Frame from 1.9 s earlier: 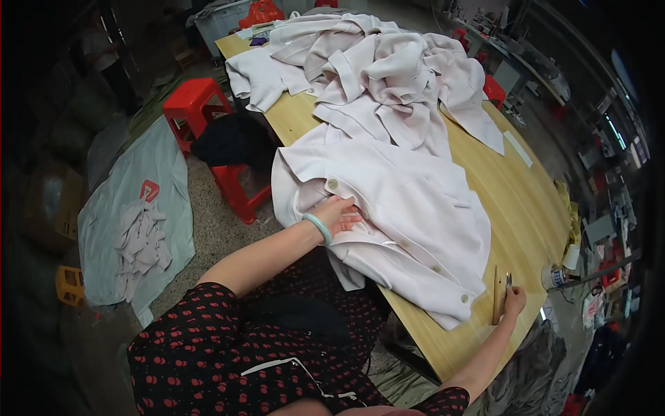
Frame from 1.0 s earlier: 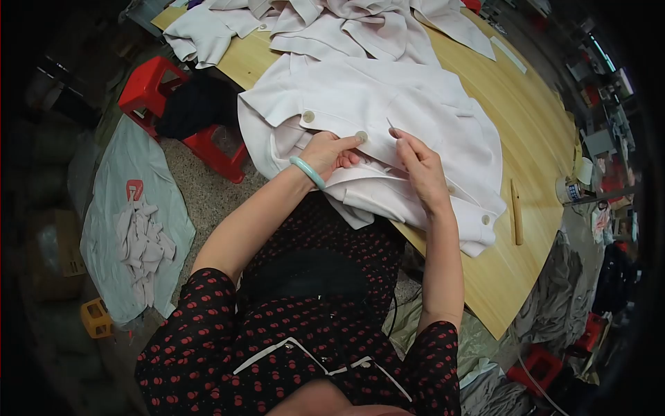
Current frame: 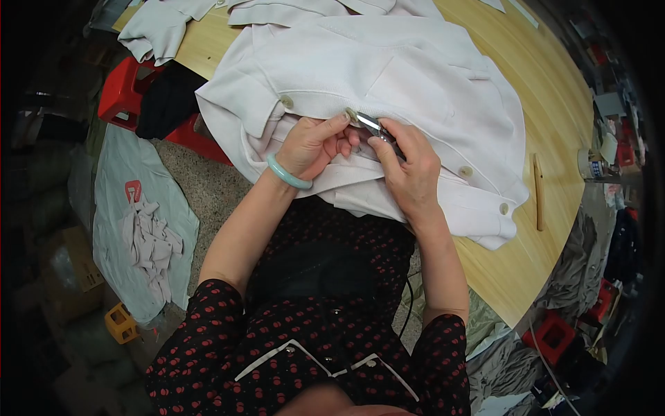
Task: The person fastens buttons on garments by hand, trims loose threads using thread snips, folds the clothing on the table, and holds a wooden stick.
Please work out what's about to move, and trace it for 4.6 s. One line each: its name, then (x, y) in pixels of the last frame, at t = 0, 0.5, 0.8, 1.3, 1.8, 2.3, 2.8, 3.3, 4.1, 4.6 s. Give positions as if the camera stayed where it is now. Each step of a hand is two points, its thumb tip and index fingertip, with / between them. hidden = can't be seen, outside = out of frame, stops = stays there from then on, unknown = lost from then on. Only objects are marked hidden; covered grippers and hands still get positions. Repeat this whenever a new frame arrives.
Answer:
pale pink buttoned cardigan: (374, 99) (378, 101) (379, 103) (372, 99) (367, 101) (366, 109) (364, 108) (343, 112) (375, 101) (387, 120)
metal thread snips: (378, 130) (377, 129) (378, 132) (382, 128) (386, 120) (332, 183) (293, 223) (287, 221) (301, 212) (349, 256)
left hand: (343, 115)/(358, 121) (344, 118)/(356, 122) (343, 120)/(354, 122) (342, 123)/(355, 122) (340, 123)/(353, 122) (270, 99)/(278, 100) (258, 93)/(264, 86) (272, 102)/(284, 100) (284, 98)/(301, 98) (280, 100)/(298, 99)
right hand: (377, 141)/(384, 125) (377, 140)/(385, 124) (376, 141)/(382, 129) (381, 132)/(379, 108) (368, 140)/(366, 133) (339, 188)/(334, 179) (308, 220)/(303, 215) (293, 209)/(303, 206) (295, 204)/(304, 199) (359, 250)/(358, 242)

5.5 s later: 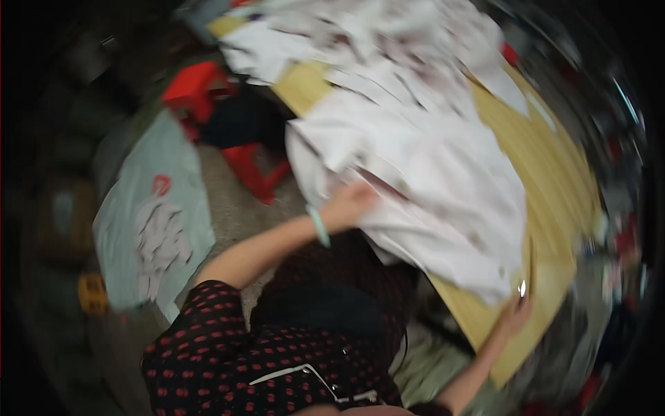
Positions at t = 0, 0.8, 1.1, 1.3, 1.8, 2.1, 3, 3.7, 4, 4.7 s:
pale pink buttoned cardigan: (426, 192) (427, 178) (427, 176) (429, 175) (428, 176) (427, 179) (425, 175) (415, 168) stops
left hand: (372, 208)/(368, 200) (368, 183)/(372, 178) (366, 182)/(367, 180) (369, 179)/(368, 178) (375, 169)/(378, 168) (378, 167)/(384, 161) (358, 151)/(362, 144) unknown
right hand: (518, 294)/(523, 294) (531, 262)/(526, 257) (522, 255)/(521, 252) (522, 254)/(522, 249) (523, 255)/(523, 248) (521, 256)/(520, 250) (507, 244)/(507, 242) unknown

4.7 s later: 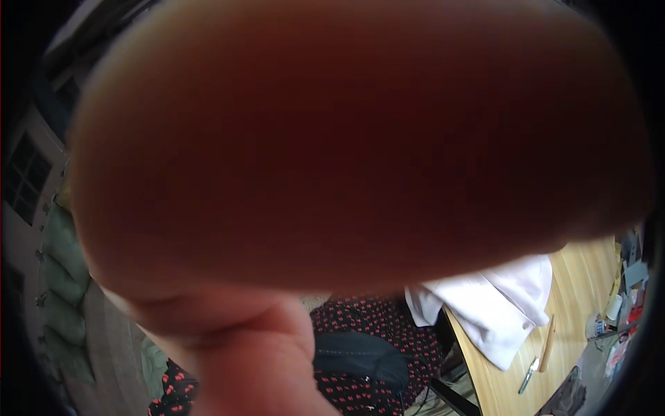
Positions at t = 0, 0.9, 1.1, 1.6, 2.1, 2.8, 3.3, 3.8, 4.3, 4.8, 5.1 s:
pale pink buttoned cardigan: (486, 302) (486, 302) (486, 302) (486, 302) (486, 302) (486, 302) (524, 275) (554, 302) (550, 285) (519, 273) (483, 272)
left hand: outside/(420, 401) (128, 219)/(125, 220) (108, 215)/(104, 219) (227, 217)/(243, 219) (358, 318)/(361, 308) (423, 356)/(433, 347) (499, 296)/(502, 283) (510, 293)/(501, 284) (510, 300)/(506, 288) (509, 302)/(502, 293) (506, 302)/(498, 296)
right hand: (336, 179)/(334, 164) (347, 55)/(349, 39) (439, 64)/(449, 35) (262, 247)/(239, 244) (283, 312)/(277, 271) (444, 331)/(447, 324) (503, 324)/(516, 309) (509, 320)/(517, 313) (513, 310)/(514, 304) (513, 308)/(516, 305) (508, 307)/(512, 301)

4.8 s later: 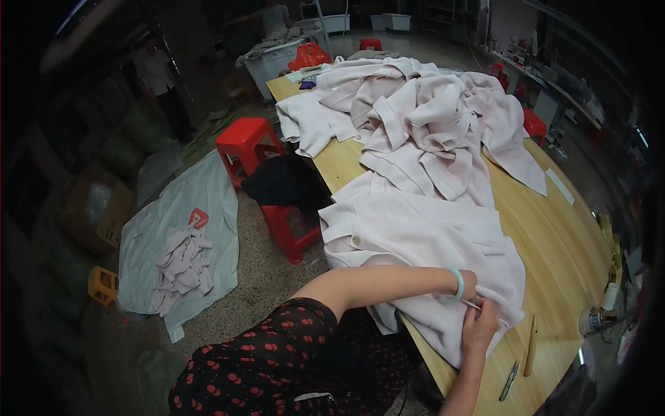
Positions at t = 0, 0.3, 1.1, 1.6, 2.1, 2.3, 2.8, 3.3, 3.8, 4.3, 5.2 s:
pale pink buttoned cardigan: (431, 260) (430, 260) (430, 258) (430, 246) (429, 262) (427, 265) (437, 270) (438, 269) (433, 271) (434, 267) (434, 265)
left hand: (473, 304)/(466, 296) (470, 304)/(463, 299) (465, 307)/(465, 302) (465, 305)/(467, 298) (464, 304)/(464, 300) (464, 303)/(465, 299) (465, 303)/(465, 299) (462, 294)/(462, 288) (427, 275)/(430, 268) (437, 277)/(434, 270) (434, 279)/(431, 272)
right hand: (475, 309)/(478, 306) (471, 309)/(475, 302) (471, 310)/(475, 313) (468, 310)/(469, 310) (472, 311)/(473, 311) (475, 314)/(474, 311) (477, 313)/(477, 308) (480, 306)/(481, 304) (441, 301)/(447, 296) (438, 291)/(439, 290) (442, 286)/(444, 286)

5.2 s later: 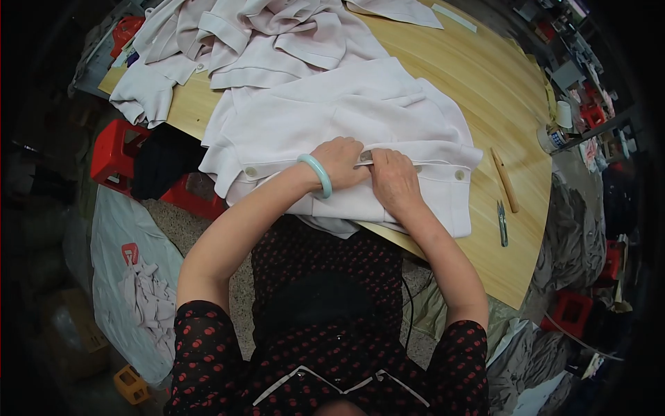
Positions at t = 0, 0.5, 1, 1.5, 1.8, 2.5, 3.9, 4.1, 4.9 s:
pale pink buttoned cardigan: (351, 144) (349, 143) (348, 139) (348, 136) (348, 136) (336, 151) (343, 143) (341, 144) (338, 151)
left hand: (361, 162)/(353, 156) (358, 161)/(354, 157) (356, 163)/(354, 159) (357, 161)/(355, 158) (359, 159)/(355, 158) (294, 163)/(291, 159) (310, 156)/(304, 160) (311, 156)/(305, 161) (307, 171)/(303, 166)
right hand: (374, 165)/(377, 164) (376, 164)/(376, 162) (378, 165)/(377, 162) (378, 159)/(375, 155) (372, 155)/(377, 158) (390, 160)/(392, 150) (317, 167)/(317, 162) (319, 166)/(324, 162) (318, 170)/(321, 165)

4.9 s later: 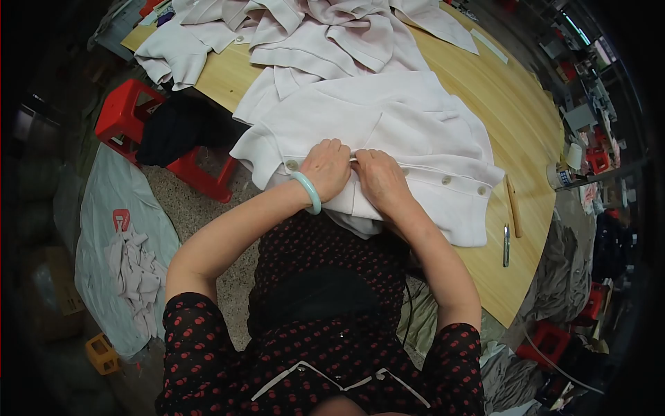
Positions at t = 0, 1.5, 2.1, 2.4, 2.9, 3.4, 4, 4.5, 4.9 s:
pale pink buttoned cardigan: (379, 151) (370, 144) (365, 158) (364, 157) (365, 157) (371, 155) (400, 155) (402, 160) (400, 163)
left hand: (345, 164)/(342, 159) (318, 161)/(318, 148) (283, 166)/(286, 148) (288, 164)/(283, 158) (280, 167)/(276, 151) (283, 152)/(281, 145) (289, 154)/(284, 153) (291, 148)/(285, 156) (286, 149)/(282, 152)
right hand: (358, 165)/(361, 161) (357, 155)/(359, 152) (306, 195)/(302, 190) (300, 182)/(293, 176) (301, 181)/(297, 175) (305, 168)/(302, 162) (308, 174)/(303, 166) (302, 169)/(305, 165) (302, 172)/(305, 166)

